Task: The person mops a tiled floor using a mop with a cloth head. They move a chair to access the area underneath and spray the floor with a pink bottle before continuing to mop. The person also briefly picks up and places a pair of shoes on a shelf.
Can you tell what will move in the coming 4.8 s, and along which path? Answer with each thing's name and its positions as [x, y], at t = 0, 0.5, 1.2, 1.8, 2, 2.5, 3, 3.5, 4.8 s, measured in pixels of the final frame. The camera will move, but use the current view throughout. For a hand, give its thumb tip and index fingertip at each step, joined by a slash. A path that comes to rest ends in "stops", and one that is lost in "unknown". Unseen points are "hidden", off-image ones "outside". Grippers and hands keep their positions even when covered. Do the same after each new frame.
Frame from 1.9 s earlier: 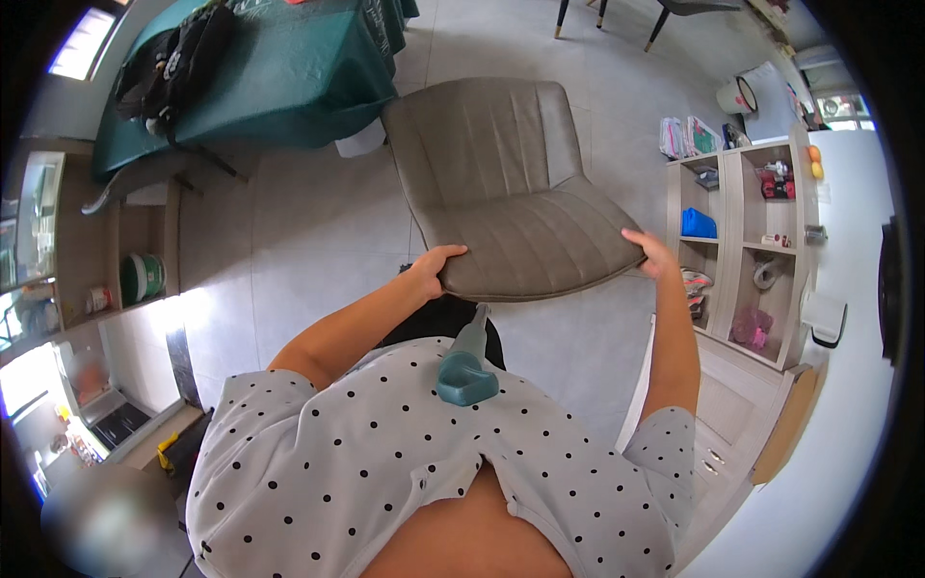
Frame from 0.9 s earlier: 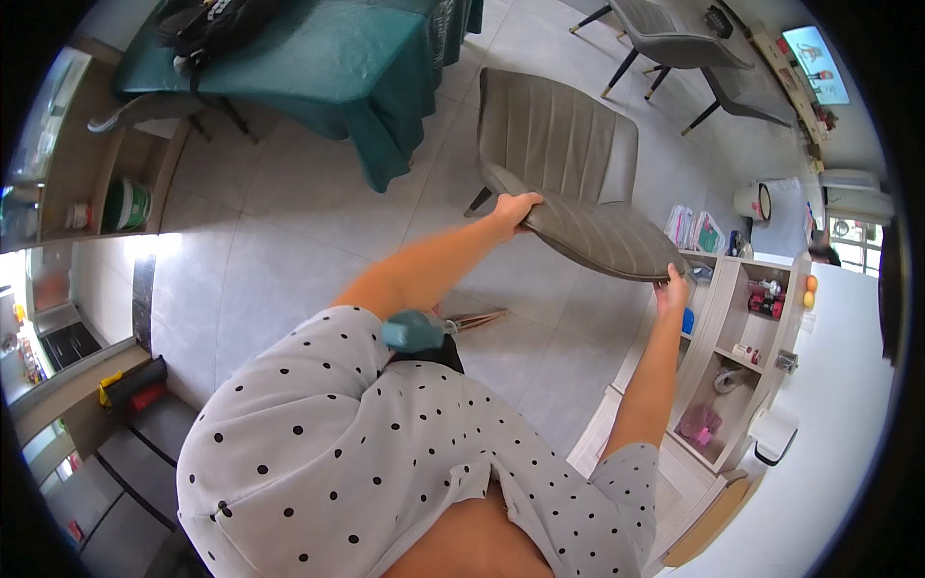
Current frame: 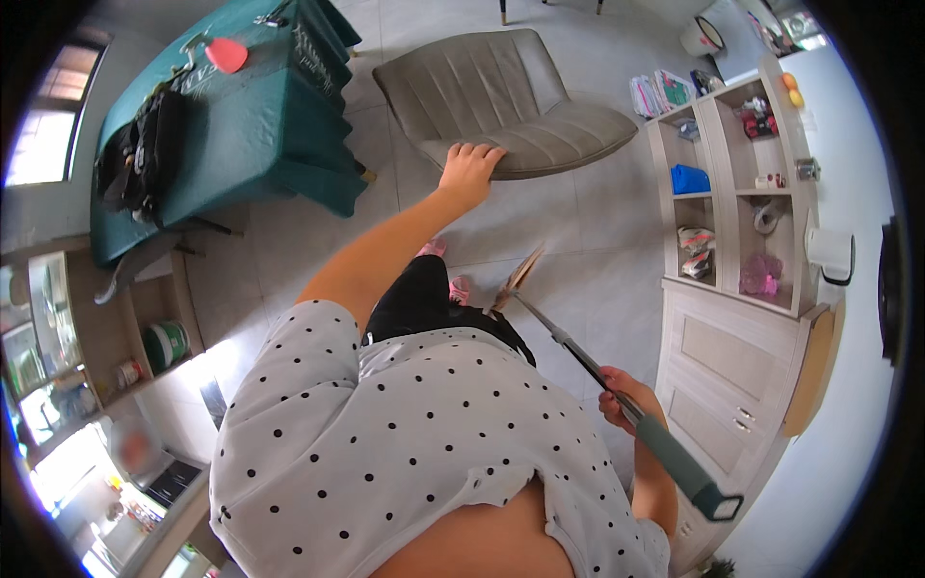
mop with green grip and tan cloth head: [561, 337] [558, 298] [547, 395] [525, 393] [522, 396] [502, 346] [500, 321] [450, 404] [502, 325]
left hand: [491, 180]/[504, 153] [494, 120]/[494, 121] [492, 92]/[501, 78] [504, 83]/[505, 77] [504, 79]/[502, 78] [499, 81]/[499, 86] [532, 243]/[535, 243] [501, 425]/[507, 425] [531, 369]/[529, 380]
right hand: [612, 377]/[603, 372] [571, 377]/[570, 375] [543, 406]/[547, 407] [520, 395]/[526, 395] [517, 397]/[524, 396] [477, 367]/[482, 363] [439, 384]/[439, 386] [417, 411]/[418, 408] [528, 498]/[549, 474]

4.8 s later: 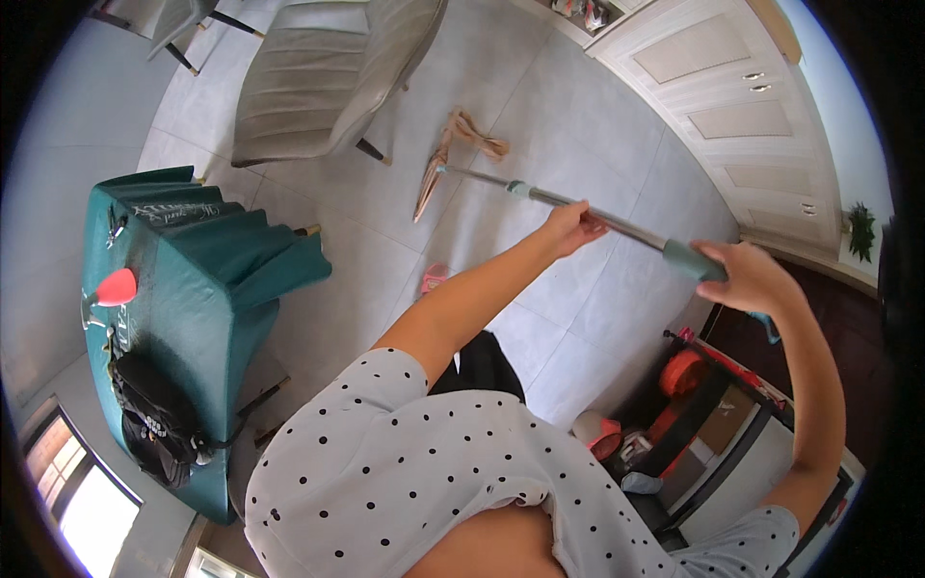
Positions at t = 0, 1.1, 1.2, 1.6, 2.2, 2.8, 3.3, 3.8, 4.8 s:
mop with green grip and tan cloth head: [523, 191] [558, 366] [560, 370] [488, 321] [513, 379] [426, 399] [478, 445] [392, 461] [277, 475]
left hand: [583, 198]/[592, 208] [574, 420]/[563, 420] [577, 421]/[565, 423] [514, 344]/[508, 353] [536, 416]/[524, 420] [458, 408]/[457, 418] [510, 466]/[505, 472] [438, 464]/[434, 467] [308, 520]/[304, 515]
right hand: [709, 288]/[700, 251] [587, 496]/[596, 478] [590, 498]/[599, 480] [568, 446]/[568, 420] [576, 502]/[568, 492] [535, 484]/[524, 471] [563, 525]/[560, 515] [503, 528]/[498, 512] [122, 299]/[115, 275]

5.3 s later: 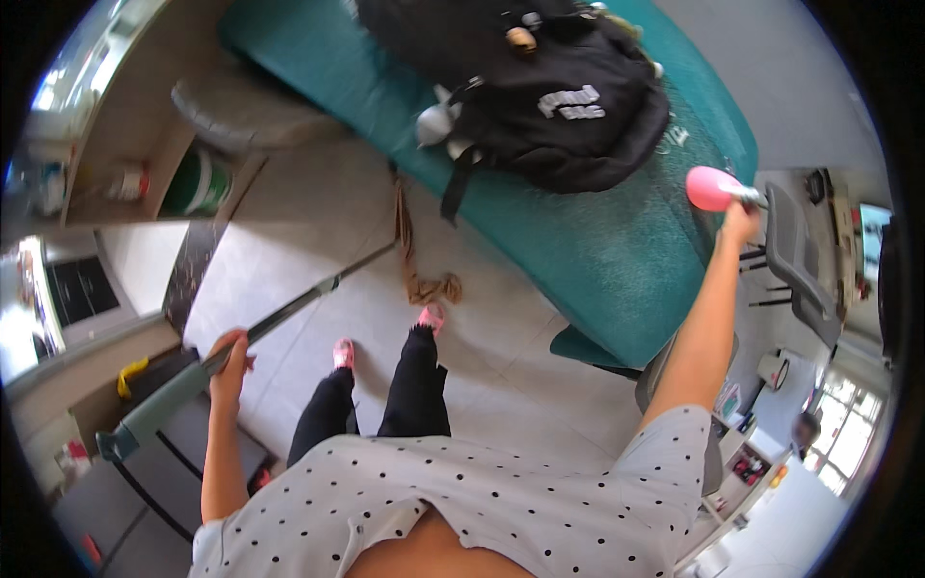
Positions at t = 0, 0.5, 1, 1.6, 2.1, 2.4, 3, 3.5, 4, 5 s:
mop with green grip and tan cloth head: [327, 286] [291, 295] [276, 287] [284, 292] [279, 292] [279, 297] [286, 298] [288, 300] [289, 314] [284, 314]
pink spray bottle: [717, 189] [535, 382] [401, 302] [475, 280] [492, 304] [480, 291] [467, 228] [451, 269] [419, 192] [363, 156]
left hand: [238, 336]/[239, 331] [252, 322]/[245, 312] [266, 287]/[264, 284] [256, 298]/[260, 295] [248, 297]/[252, 291] [255, 299]/[260, 296] [264, 303]/[267, 302] [268, 305]/[270, 305] [273, 317]/[275, 320] [275, 317]/[274, 318]
right hand: [738, 192]/[745, 193] [594, 358]/[627, 324] [407, 295]/[412, 286] [483, 257]/[486, 255] [511, 282]/[511, 281] [492, 260]/[493, 261] [465, 194]/[467, 197] [444, 239]/[448, 240] [403, 160]/[408, 162] [349, 130]/[353, 133]

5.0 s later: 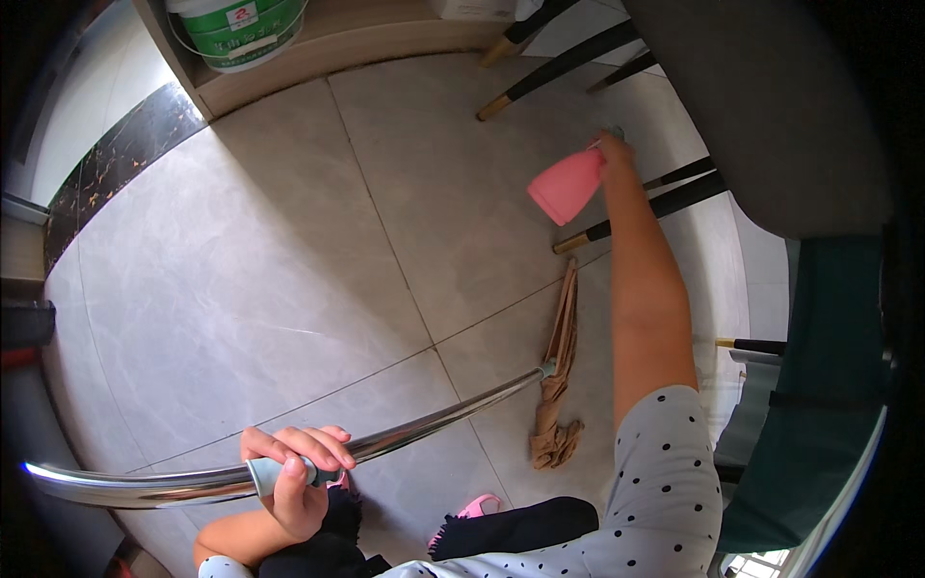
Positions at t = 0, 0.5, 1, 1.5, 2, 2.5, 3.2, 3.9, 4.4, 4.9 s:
mop with green grip and tan cloth head: [340, 458] [328, 470] [301, 479] [308, 489] [332, 506] [374, 505] [442, 489] [667, 563] [790, 554] hidden
pink spray bottle: [569, 182] [473, 205] [382, 230] [427, 289] [495, 353] [633, 397] [555, 534] [847, 463] stops
left hand: [296, 457]/[287, 452] [306, 463]/[291, 456] [317, 470]/[303, 463] [332, 480]/[314, 474] [335, 496]/[329, 492] [333, 508]/[354, 507] [414, 496]/[427, 493] outside/[684, 572] unknown
right hand: [593, 133]/[592, 140] [454, 134]/[461, 138] [325, 173]/[336, 176] [409, 223]/[413, 231] [520, 298]/[515, 303] [665, 368]/[663, 362] [597, 514]/[597, 509] unknown

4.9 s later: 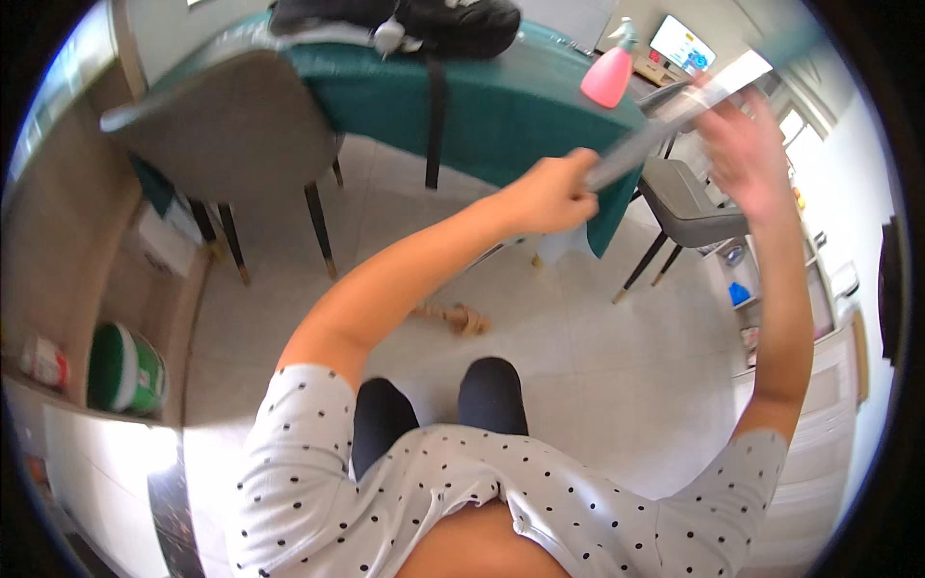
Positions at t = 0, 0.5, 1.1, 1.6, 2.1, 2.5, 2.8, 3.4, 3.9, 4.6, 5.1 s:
mop with green grip and tan cloth head: [556, 202] [500, 257] [404, 215] [425, 223] [413, 226] [450, 274] [443, 263] [405, 182] [435, 295] [424, 282] [547, 409]
left hand: [579, 196]/[580, 170] [551, 304]/[553, 301] [425, 282]/[427, 273] [443, 276]/[444, 289] [446, 229]/[446, 236] [488, 283]/[480, 293] [488, 269]/[481, 280] [416, 337]/[418, 337] [465, 295]/[460, 308] [437, 292]/[433, 299] [546, 411]/[526, 423]
right hand: [730, 74]/[678, 69] [655, 396]/[631, 391] [452, 285]/[449, 290] [522, 297]/[523, 301] [497, 308]/[501, 300] [577, 385]/[589, 369] [574, 376]/[578, 358] [448, 217]/[453, 214] [551, 477]/[560, 455] [519, 416]/[503, 406] [733, 539]/[703, 530]

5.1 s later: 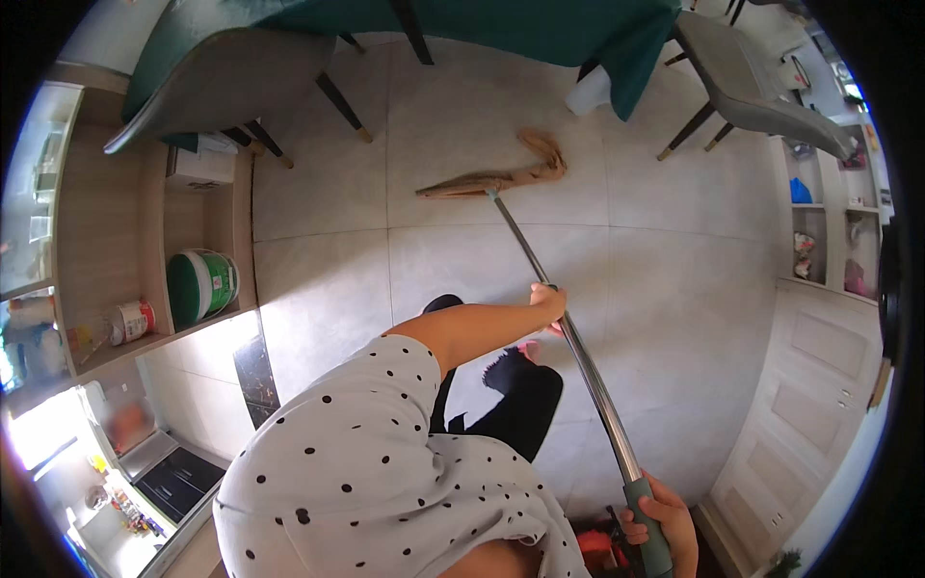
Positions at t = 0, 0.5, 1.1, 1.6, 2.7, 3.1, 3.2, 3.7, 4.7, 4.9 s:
mop with green grip and tan cloth head: [549, 293] [466, 227] [506, 224] [623, 360] [534, 184] [594, 223] [597, 205] [593, 281] [452, 259] [515, 307]
left hand: [562, 285]/[545, 292] [498, 238]/[494, 248] [527, 264]/[517, 272] [623, 412]/[599, 404] [576, 243]/[576, 261] [610, 286]/[583, 291] [602, 266]/[573, 269] [580, 343]/[562, 336] [505, 295]/[503, 302] [563, 359]/[559, 364]
right hand: [641, 497]/[635, 468] [651, 524]/[639, 451] [614, 409]/[598, 389] [660, 555]/[654, 532] [777, 344]/[743, 342] [746, 467]/[714, 452] [712, 461]/[683, 439] [639, 502]/[626, 482] [655, 402]/[636, 388] [673, 485]/[664, 465]

